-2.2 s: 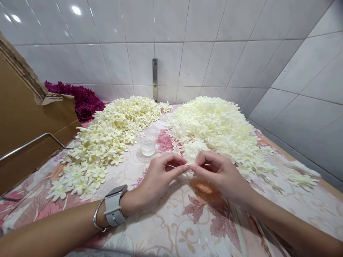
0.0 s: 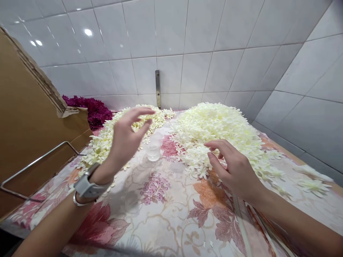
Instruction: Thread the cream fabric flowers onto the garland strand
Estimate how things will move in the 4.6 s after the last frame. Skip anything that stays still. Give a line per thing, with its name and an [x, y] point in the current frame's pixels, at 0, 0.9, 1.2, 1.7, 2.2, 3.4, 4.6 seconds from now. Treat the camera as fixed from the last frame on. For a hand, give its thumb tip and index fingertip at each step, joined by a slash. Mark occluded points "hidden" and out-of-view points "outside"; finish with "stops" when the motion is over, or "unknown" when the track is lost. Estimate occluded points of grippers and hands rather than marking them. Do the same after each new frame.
cream fabric flower: hidden hidden [126, 129] [131, 160] [176, 173] [190, 178] [190, 175]
left hand: [152, 122]/[157, 115] [143, 149]/[145, 142] [133, 132]/[135, 128] [132, 167]/[133, 154] [180, 186]/[184, 166] [184, 179]/[183, 158] [192, 173]/[196, 183]
right hand: [211, 153]/[204, 148] [196, 153]/[190, 155] [147, 141]/[145, 145] [135, 144]/[137, 143] [179, 173]/[183, 177] [199, 180]/[190, 183] [194, 178]/[185, 178]

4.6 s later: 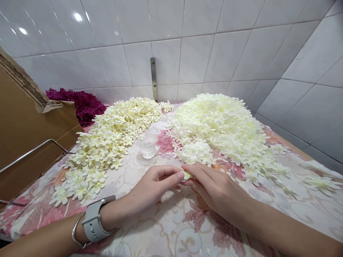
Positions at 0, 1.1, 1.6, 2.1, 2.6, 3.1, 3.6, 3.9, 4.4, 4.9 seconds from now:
left hand: [188, 174]/[192, 185] [188, 164]/[187, 170] [193, 176]/[186, 167] [189, 175]/[183, 169] [191, 178]/[187, 169] [193, 178]/[188, 169] [189, 176]/[185, 168] [193, 178]/[186, 169] [188, 176]/[183, 169] [188, 177]/[184, 169]
right hand: [190, 180]/[180, 179] [202, 156]/[196, 144] [190, 175]/[188, 183] [198, 160]/[194, 156] [189, 172]/[188, 180] [188, 175]/[189, 182] [193, 161]/[192, 167] [189, 174]/[188, 179] [199, 158]/[195, 159] [192, 172]/[191, 181]

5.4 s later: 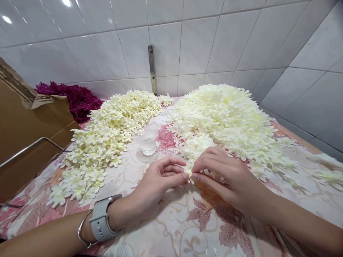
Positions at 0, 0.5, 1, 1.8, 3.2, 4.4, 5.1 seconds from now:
right hand: [196, 172]/[195, 180] [201, 163]/[199, 166] [210, 152]/[207, 153] [196, 171]/[195, 173] [196, 172]/[196, 168] [197, 170]/[194, 176] [195, 172]/[191, 181]

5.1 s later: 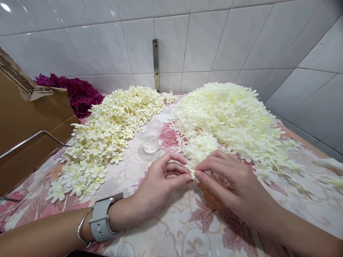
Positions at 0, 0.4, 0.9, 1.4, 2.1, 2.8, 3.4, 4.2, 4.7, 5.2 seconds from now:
cream fabric flower: [193, 175] [189, 168] [200, 174] [197, 173] [190, 166] [191, 166] [191, 167] [191, 163] [196, 168] [195, 173]
left hand: [196, 178]/[187, 167] [191, 172]/[184, 166] [201, 178]/[201, 176] [196, 174]/[195, 177] [192, 167]/[190, 167] [193, 169]/[190, 169] [195, 168]/[190, 168] [194, 168]/[191, 169] [201, 173]/[196, 176] [198, 172]/[196, 174]
right hand: [200, 172]/[196, 182] [219, 148]/[215, 149] [200, 172]/[209, 187] [196, 175]/[205, 186] [213, 157]/[216, 166] [230, 132]/[240, 144] [219, 146]/[220, 152] [221, 149]/[219, 150] [203, 164]/[195, 161] [200, 172]/[204, 174]

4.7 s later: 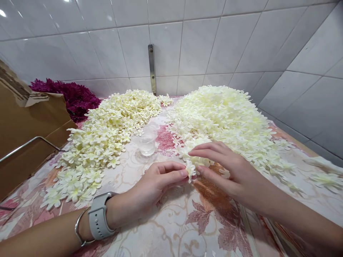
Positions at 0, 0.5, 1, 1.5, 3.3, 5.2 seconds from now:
cream fabric flower: [190, 170] [190, 175] [189, 178] [188, 174] hidden hidden
small heap of cream fabric flowers: [197, 151] [197, 151] [197, 151] [197, 151] [203, 138] hidden
left hand: [195, 175]/[191, 178] [193, 174]/[191, 176] [192, 173]/[189, 176] [191, 173]/[188, 174] [193, 144]/[204, 133] [117, 136]/[114, 134]
right hand: [198, 166]/[190, 163] [195, 174]/[198, 176] [192, 174]/[203, 188] [192, 175]/[196, 176] [183, 159]/[171, 151] [196, 151]/[191, 152]

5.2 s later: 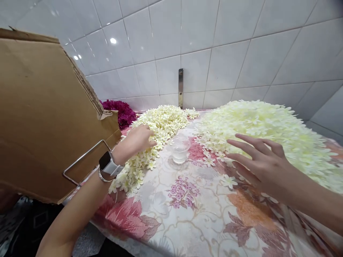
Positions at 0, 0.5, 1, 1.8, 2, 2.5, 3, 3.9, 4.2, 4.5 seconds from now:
cream fabric flower: hidden hidden hidden [215, 183] [218, 180] [226, 176] [231, 189] [227, 180] [239, 161] [232, 169]
left hand: [157, 142]/[154, 140] [154, 131]/[152, 136] [159, 125]/[161, 124] [212, 180]/[215, 181] [217, 181]/[220, 180] [230, 177]/[228, 178] [230, 186]/[231, 202] [230, 180]/[232, 189] [226, 177]/[225, 183] [228, 177]/[228, 183]

